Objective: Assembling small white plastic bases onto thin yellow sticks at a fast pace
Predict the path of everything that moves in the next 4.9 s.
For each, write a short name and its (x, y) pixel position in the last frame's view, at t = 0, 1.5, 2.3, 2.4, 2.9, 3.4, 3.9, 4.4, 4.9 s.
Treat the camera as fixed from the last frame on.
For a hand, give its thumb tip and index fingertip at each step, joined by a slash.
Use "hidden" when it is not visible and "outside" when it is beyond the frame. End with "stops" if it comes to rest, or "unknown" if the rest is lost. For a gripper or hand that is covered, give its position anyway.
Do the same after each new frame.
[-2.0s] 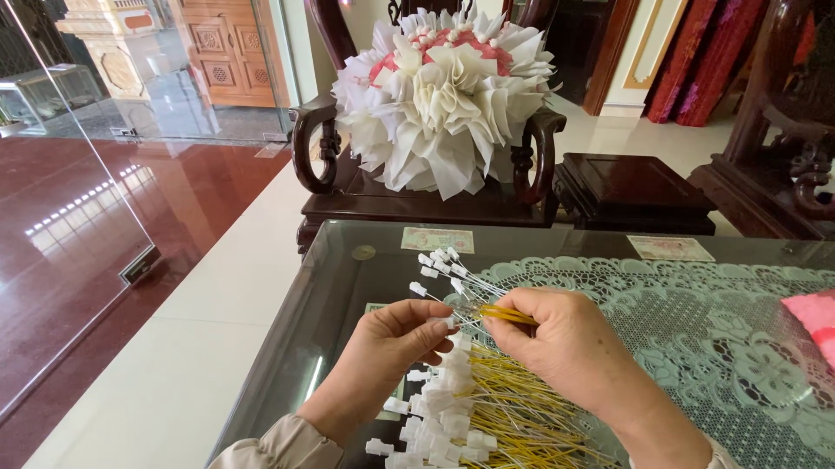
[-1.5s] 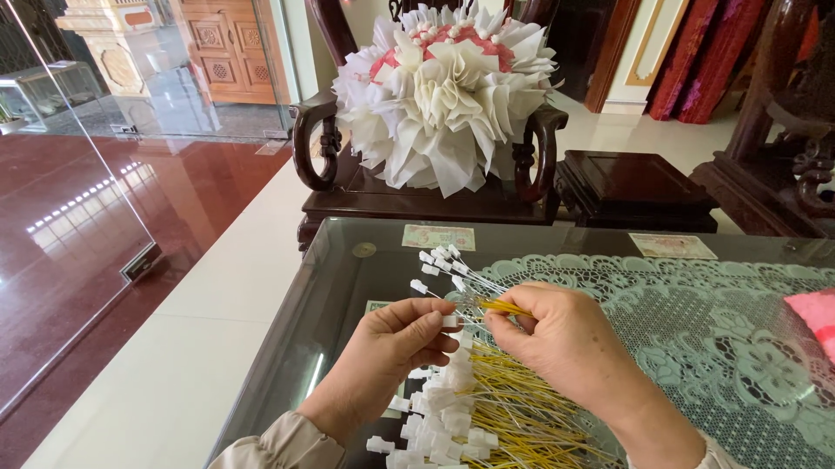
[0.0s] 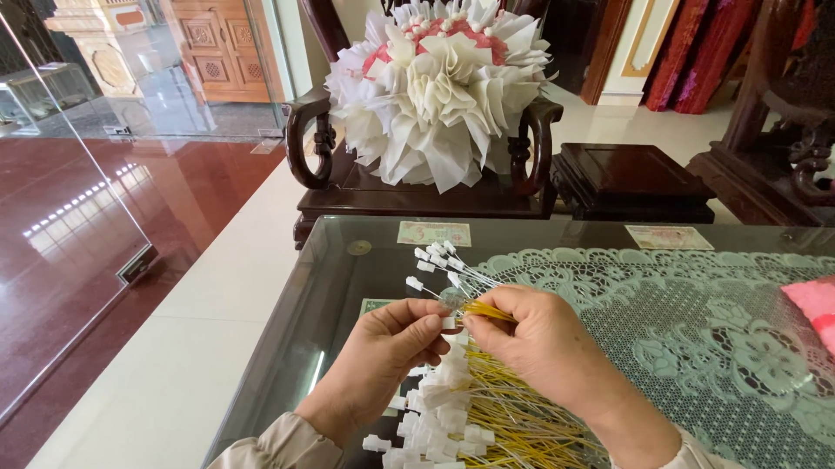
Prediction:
bundle of thin yellow wires: (488, 310) (495, 307) (491, 308) (495, 305) (487, 318) (486, 325) (604, 214) (508, 284) (485, 306)
white plastic connector with wire: (415, 283) (415, 283) (415, 283) (415, 283) (415, 283) (415, 283) (415, 283) (414, 290) (449, 308)
left hand: (439, 319)/(446, 316) (429, 314)/(440, 313) (428, 312)/(440, 312) (429, 313)/(440, 313) (441, 322)/(445, 322) (447, 333)/(448, 336) (426, 309)/(436, 300) (419, 292)/(421, 289) (451, 314)/(457, 314)
right hand: (469, 323)/(486, 342) (476, 321)/(490, 337) (474, 322)/(487, 334) (479, 319)/(488, 330) (472, 331)/(478, 339) (461, 340)/(475, 348) (603, 218)/(572, 239) (501, 293)/(506, 310) (475, 317)/(476, 333)

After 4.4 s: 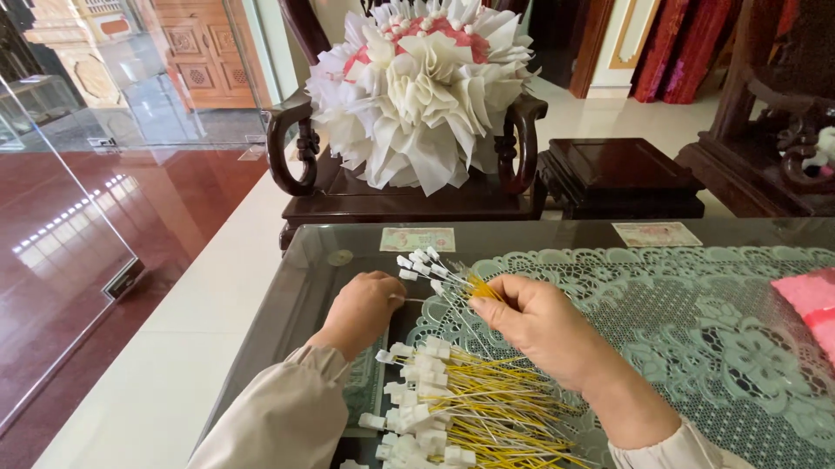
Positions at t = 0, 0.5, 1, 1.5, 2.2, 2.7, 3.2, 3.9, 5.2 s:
bundle of thin yellow wires: (484, 290) (459, 316) (473, 308) (473, 314) (468, 314) (471, 314) (465, 318) (521, 258) (492, 294)
white plastic connector with wire: (395, 297) (422, 320) (421, 328) (421, 327) (420, 326) (423, 328) (429, 330) hidden hidden
left hand: (400, 299)/(403, 296) (423, 326)/(430, 326) (411, 323)/(430, 313) (410, 325)/(423, 312) (407, 320)/(420, 312) (415, 328)/(417, 308) (415, 328)/(417, 312) (433, 340)/(441, 334) (437, 312)/(440, 303)
right hand: (477, 301)/(483, 318) (449, 328)/(451, 344) (454, 321)/(473, 342) (456, 326)/(475, 349) (460, 326)/(488, 348) (463, 326)/(480, 344) (455, 331)/(464, 341) (504, 272)/(487, 275) (470, 306)/(480, 325)

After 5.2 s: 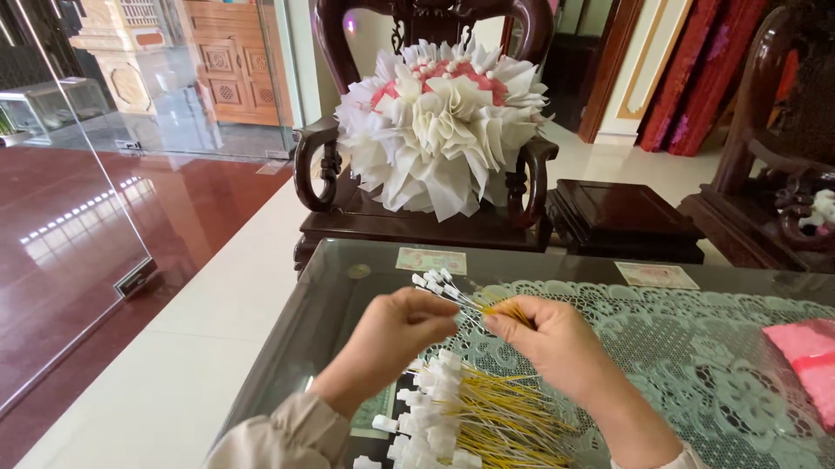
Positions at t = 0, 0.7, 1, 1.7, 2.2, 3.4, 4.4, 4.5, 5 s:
bundle of thin yellow wires: (506, 311) (494, 322) (497, 321) (505, 322) (504, 322) (495, 329) (493, 329) (493, 330) (485, 333)
white plastic connector with wire: (453, 314) (459, 327) (457, 328) (451, 329) (450, 327) (454, 337) stops
left hand: (456, 324)/(459, 316) (457, 328)/(459, 330) (453, 326)/(464, 328) (440, 323)/(448, 311) (436, 322)/(447, 309) (441, 332)/(445, 318) stops
right hand: (486, 320)/(494, 339) (472, 331)/(471, 342) (478, 329)/(480, 343) (489, 331)/(499, 346) (491, 330)/(501, 348) (479, 339)/(483, 352) (479, 341)/(488, 353) stops

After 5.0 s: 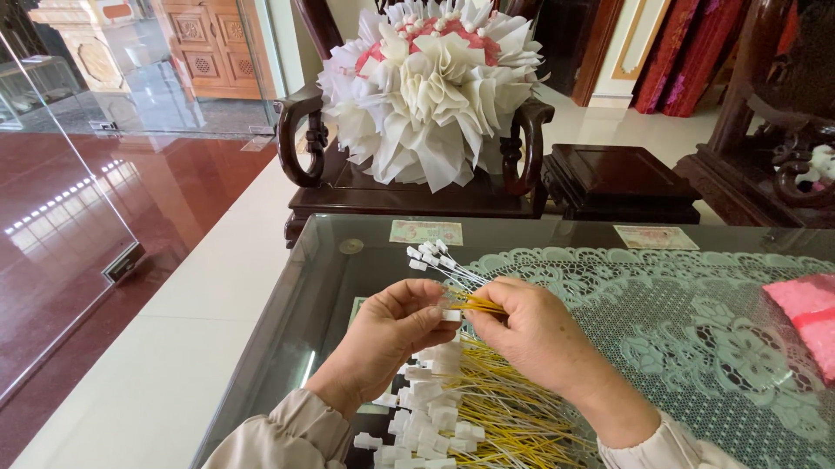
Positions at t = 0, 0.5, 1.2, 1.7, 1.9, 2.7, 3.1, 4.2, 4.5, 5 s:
bundle of thin yellow wires: (483, 305) (586, 221) (549, 235) (516, 258) (518, 259) (486, 290) (504, 290) (493, 302) (487, 303) (577, 223)
white plastic connector with wire: hidden hidden hidden (450, 264) (453, 248) (451, 295) (444, 301) (457, 308) (459, 310) hidden
left hand: (437, 310)/(438, 297) (452, 339)/(458, 316) (450, 269)/(454, 265) (452, 278)/(459, 271) (456, 257)/(468, 246) (453, 294)/(455, 301) (443, 305)/(456, 290) (445, 297)/(457, 301) (449, 300)/(459, 303) (448, 318)/(457, 311)
right hand: (471, 315)/(489, 330) (561, 239)/(541, 253) (547, 248)/(538, 259) (521, 271)/(510, 282) (517, 268)/(511, 285) (473, 301)/(472, 310) (489, 296)/(488, 309) (483, 313)/(486, 319) (479, 311)/(484, 321) (572, 232)/(543, 244)

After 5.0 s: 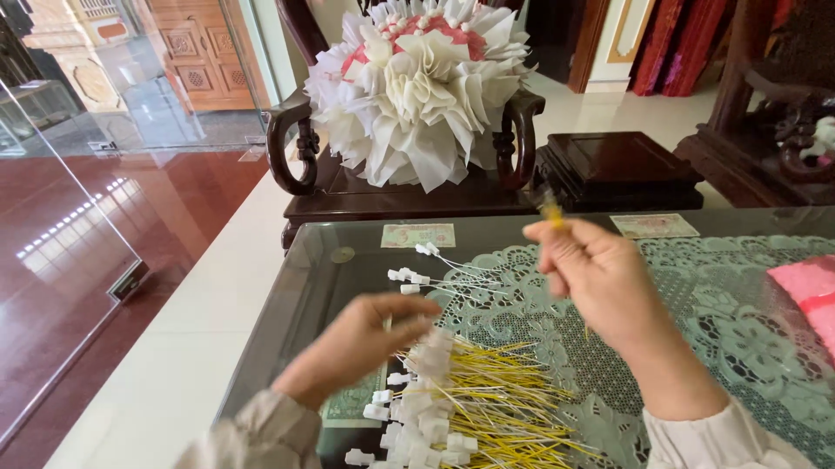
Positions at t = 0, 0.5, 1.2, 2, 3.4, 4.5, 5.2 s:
bundle of thin yellow wires: (556, 221) (538, 227) (472, 291) (484, 302) (478, 305) (480, 295) (483, 288)
white plastic connector with wire: (395, 275) (404, 279) (427, 299) (433, 313) (431, 316) hidden hidden
left hand: (430, 326)/(441, 317) (418, 301)/(413, 281) (434, 312)/(435, 291) (423, 311)/(437, 302) (417, 301)/(439, 307) (391, 279)/(397, 274) (420, 294)/(421, 295)
right hand: (550, 231)/(524, 245) (541, 238)/(530, 256) (473, 303)/(466, 306) (465, 312)/(465, 322) (468, 315)/(468, 319) (472, 309)/(464, 312) (478, 297)/(486, 318)

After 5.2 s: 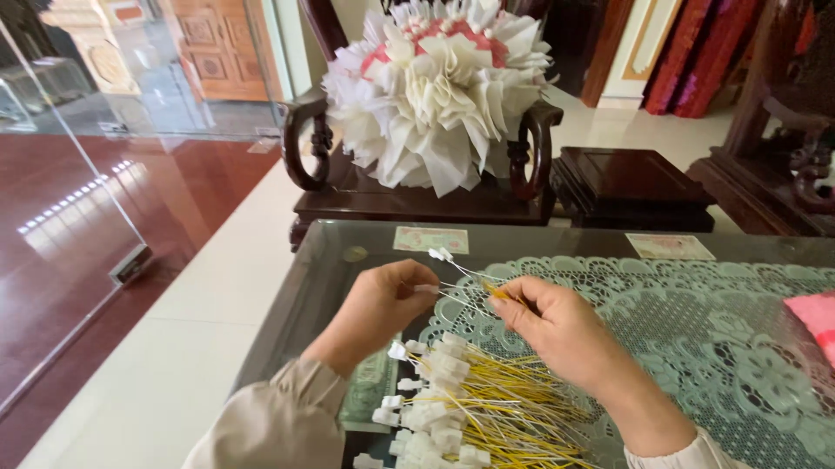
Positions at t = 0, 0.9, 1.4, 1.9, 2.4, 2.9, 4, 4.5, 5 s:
bundle of thin yellow wires: (501, 294) (472, 314) (476, 314) (491, 317) (495, 311) (497, 310) (504, 294) (499, 291) (473, 315)
white plastic connector with wire: (427, 289) (448, 310) (451, 311) (445, 312) (443, 311) (443, 313) hidden hidden hidden
white plastic connector with wire: (408, 279) (408, 279) (408, 279) (408, 279) (408, 279) (408, 279) (408, 279) (409, 286) (453, 315)
left hand: (434, 297)/(435, 297) (453, 314)/(456, 321) (452, 312)/(456, 326) (450, 307)/(450, 321) (433, 307)/(439, 299) (427, 304)/(444, 298) (401, 269)/(412, 260) (413, 289)/(415, 284) (456, 317)/(460, 317)
right hand: (495, 303)/(502, 325) (472, 323)/(467, 332) (470, 320)/(477, 343) (471, 322)/(471, 332) (482, 319)/(486, 333) (487, 320)/(492, 331) (501, 305)/(488, 314) (500, 303)/(506, 321) (473, 322)/(483, 341)

